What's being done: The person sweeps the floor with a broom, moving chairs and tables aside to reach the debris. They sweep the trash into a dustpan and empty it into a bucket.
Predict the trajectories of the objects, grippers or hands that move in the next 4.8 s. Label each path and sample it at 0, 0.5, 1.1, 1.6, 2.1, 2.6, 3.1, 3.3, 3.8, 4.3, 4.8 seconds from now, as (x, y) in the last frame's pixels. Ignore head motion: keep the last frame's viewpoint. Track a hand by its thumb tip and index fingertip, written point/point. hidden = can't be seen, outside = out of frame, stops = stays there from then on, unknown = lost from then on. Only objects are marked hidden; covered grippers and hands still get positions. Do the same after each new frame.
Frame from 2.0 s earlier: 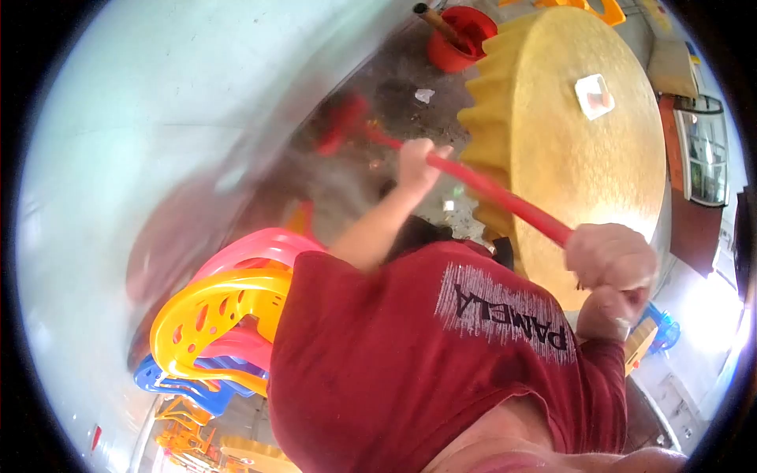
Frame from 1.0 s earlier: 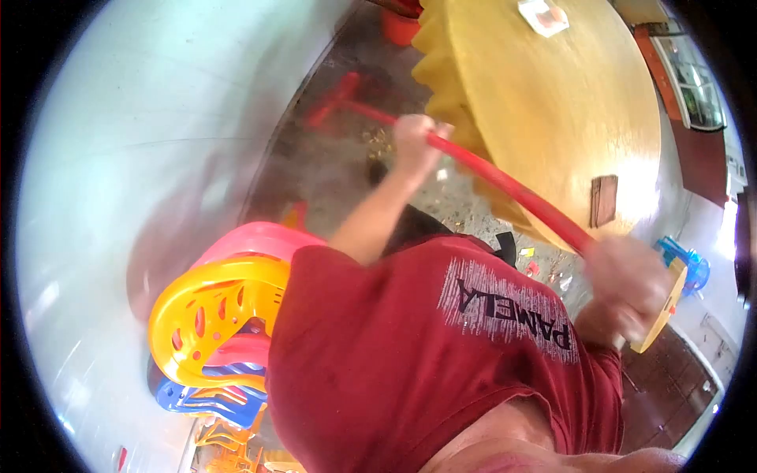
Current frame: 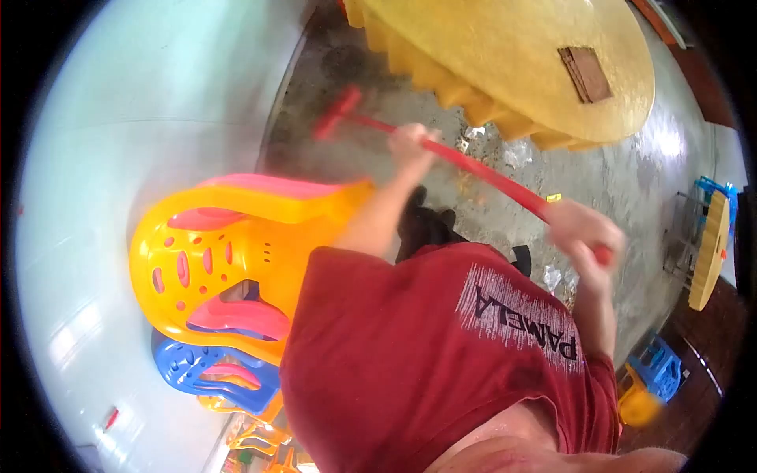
red long-handled broom: (450, 154) (512, 174) (545, 196) (482, 177) (555, 247) (594, 294) (594, 339) (558, 326) (606, 367) (571, 265) (638, 278)
left hand: (439, 135)/(423, 145) (527, 176)/(507, 173) (541, 198)/(534, 189) (465, 167)/(451, 164) (543, 247)/(531, 237) (575, 273)/(565, 270) (579, 332)/(577, 326) (531, 302)/(520, 301) (589, 355)/(589, 350) (536, 220)/(532, 217) (617, 278)/(615, 271)
right hand: (565, 240)/(572, 246) (686, 355)/(683, 348) (639, 338)/(640, 339) (600, 257)/(592, 248) (660, 392)/(651, 384) (650, 359)/(644, 360) (633, 412)/(629, 410) (605, 371)/(602, 372) (633, 439)/(626, 438) (608, 317)/(607, 312) (671, 351)/(667, 353)

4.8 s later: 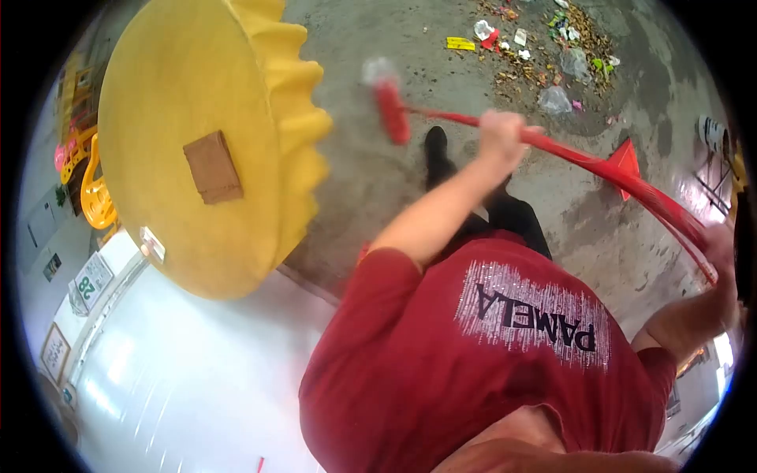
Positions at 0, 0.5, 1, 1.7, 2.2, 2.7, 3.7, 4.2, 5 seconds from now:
red long-handled broom: (535, 138) (565, 129) (465, 112) (380, 107) (377, 88) (426, 88) (429, 104) (457, 68) (463, 40)
left hand: (537, 133)/(517, 138) (544, 138)/(535, 132) (461, 116)/(452, 116) (366, 117)/(362, 114) (371, 94)/(363, 98) (472, 85)/(466, 79) (418, 119)/(408, 127) (508, 68)/(506, 65) (516, 52)/(500, 50)
right hand: (728, 261)/(722, 260) (727, 208)/(715, 209) (595, 123)/(590, 132) (465, 85)/(463, 90) (473, 61)/(470, 65) (617, 57)/(618, 70) (538, 77)/(535, 88) (685, 148)/(677, 152) (688, 136)/(676, 139)

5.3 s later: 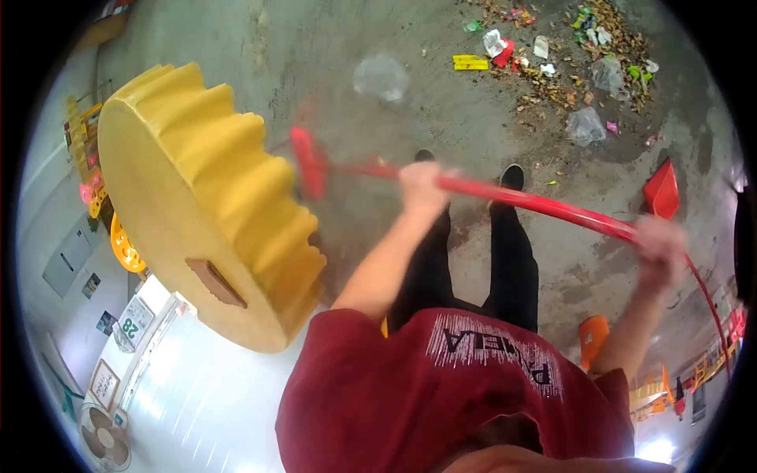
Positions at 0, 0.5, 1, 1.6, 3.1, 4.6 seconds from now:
red long-handled broom: (461, 186) (564, 210) (630, 338) (671, 244) hidden hidden
left hand: (458, 175)/(437, 184) (624, 260)/(616, 251) (592, 231)/(573, 236) (584, 156)/(558, 155) unknown

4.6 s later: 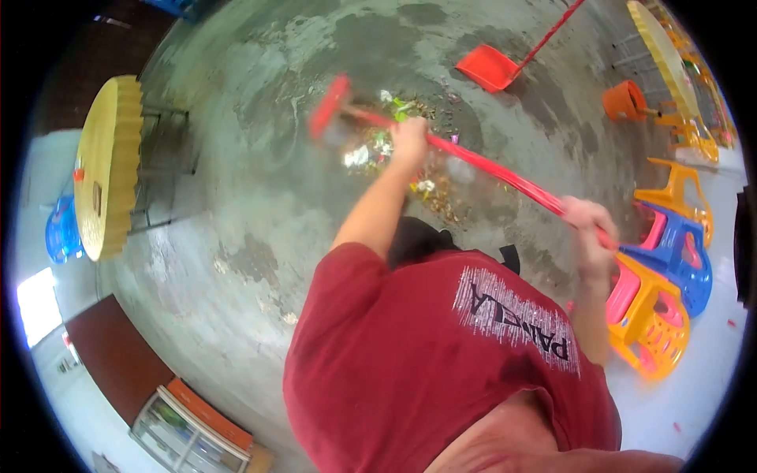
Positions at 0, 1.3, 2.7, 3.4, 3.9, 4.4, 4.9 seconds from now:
red long-handled broom: (447, 145) (501, 179) (533, 187) (585, 249) (540, 252) (536, 269) (529, 202)
left hand: (432, 138)/(425, 130) (489, 196)/(490, 187) (510, 188)/(512, 181) (559, 263)/(566, 253) (501, 259)/(499, 247) (502, 276)/(505, 273) (511, 223)/(502, 209)
right hand: (576, 218)/(575, 221) (636, 318)/(619, 327) (597, 304)/(591, 306) (629, 448)/(615, 432) (616, 386)/(599, 384) (601, 360)/(586, 365) (611, 296)/(588, 316)

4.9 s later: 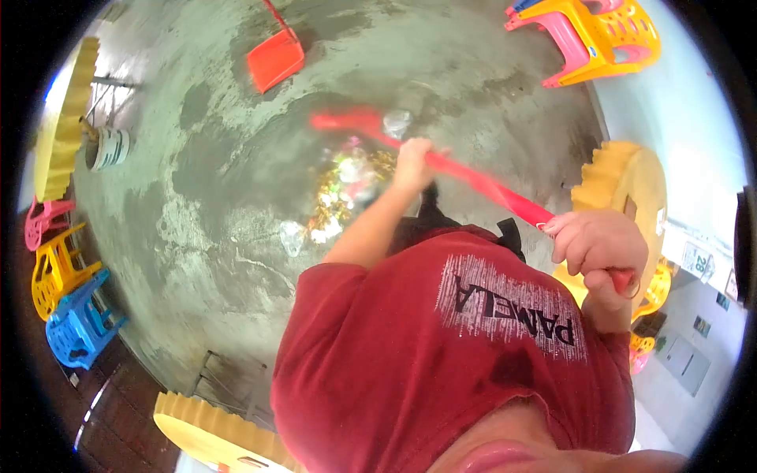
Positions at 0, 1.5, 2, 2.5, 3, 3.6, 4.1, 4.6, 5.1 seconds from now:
red long-handled broom: (450, 167) (366, 223) (339, 271) (374, 216) (504, 237) (534, 239) (513, 200) (528, 162) (481, 144)
left hand: (453, 154)/(435, 157) (391, 188)/(379, 201) (338, 249)/(337, 259) (380, 184)/(368, 196) (493, 218)/(478, 219) (493, 220)/(486, 213) (484, 202)/(481, 194) (421, 158)/(417, 119) outside
right hand: (600, 293)/(594, 282) (618, 226)/(594, 210) (391, 279)/(390, 281) (570, 261)/(560, 260) (676, 283)/(665, 282) (652, 295)/(646, 294) (646, 327)/(628, 326) (579, 281)/(570, 280) (495, 172)/(491, 170)

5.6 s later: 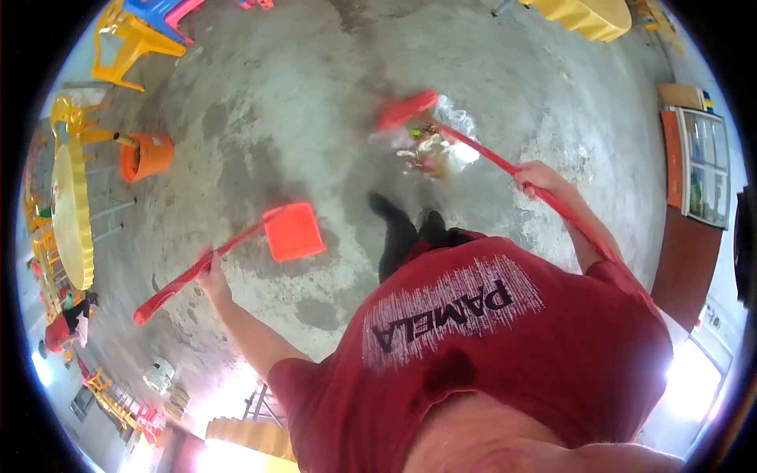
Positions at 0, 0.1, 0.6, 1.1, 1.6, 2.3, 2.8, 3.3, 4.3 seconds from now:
red long-handled broom: (499, 162) (510, 175) (575, 186) (542, 206) (524, 232) (519, 268) (501, 270) (504, 235) (539, 223)
red long-handled dustpan: (291, 231) (296, 231) (378, 197) (413, 205) (422, 202) (416, 209) (425, 230) (406, 232) (409, 241)
left hand: (215, 253)/(209, 245) (227, 245)/(219, 235) (294, 242)/(289, 242) (375, 212)/(370, 211) (427, 218)/(421, 219) (408, 219)/(398, 224) (423, 237)/(416, 239) (372, 250)/(367, 255) (367, 265)/(364, 270)
right hand: (517, 179)/(511, 181) (532, 199)/(520, 190) (588, 213)/(582, 206) (548, 225)/(549, 229) (529, 245)/(528, 248) (531, 295)/(525, 289) (509, 287)/(510, 290) (515, 253)/(504, 242) (560, 239)/(544, 228)

